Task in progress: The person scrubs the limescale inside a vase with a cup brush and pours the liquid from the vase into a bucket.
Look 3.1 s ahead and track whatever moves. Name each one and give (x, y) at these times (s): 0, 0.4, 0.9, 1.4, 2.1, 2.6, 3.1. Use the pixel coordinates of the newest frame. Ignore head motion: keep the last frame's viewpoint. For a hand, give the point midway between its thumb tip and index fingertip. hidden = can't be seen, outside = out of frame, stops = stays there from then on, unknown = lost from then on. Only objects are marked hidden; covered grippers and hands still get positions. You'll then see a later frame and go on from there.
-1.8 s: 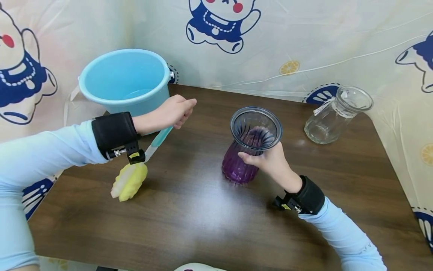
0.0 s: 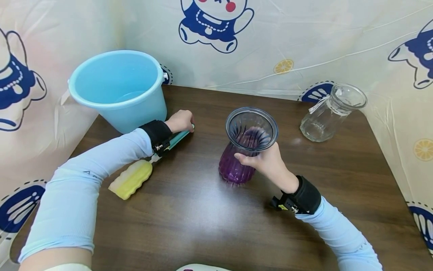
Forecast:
purple and blue ribbed glass vase: (244, 149) (244, 150) (244, 149) (242, 148) (238, 108) (218, 78) (206, 65)
left hand: (188, 128) (218, 132) (235, 141) (219, 128) (167, 72) (115, 44) (65, 44)
right hand: (236, 144) (237, 145) (236, 149) (233, 148) (228, 109) (207, 76) (197, 60)

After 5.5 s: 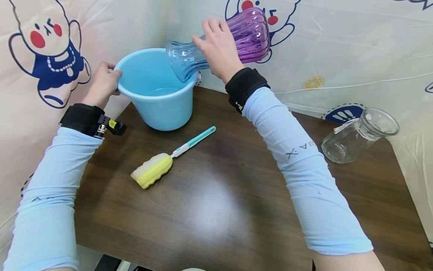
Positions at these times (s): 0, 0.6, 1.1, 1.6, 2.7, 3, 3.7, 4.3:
purple and blue ribbed glass vase: (220, 45) (213, 41) (215, 44) (228, 63) (230, 89) (237, 94) (254, 109) (284, 126)
left hand: (109, 66) (109, 66) (109, 67) (110, 67) (133, 60) (191, 72) (252, 89) (286, 110)
right hand: (197, 46) (187, 39) (190, 45) (203, 62) (221, 80) (228, 86) (247, 104) (275, 123)

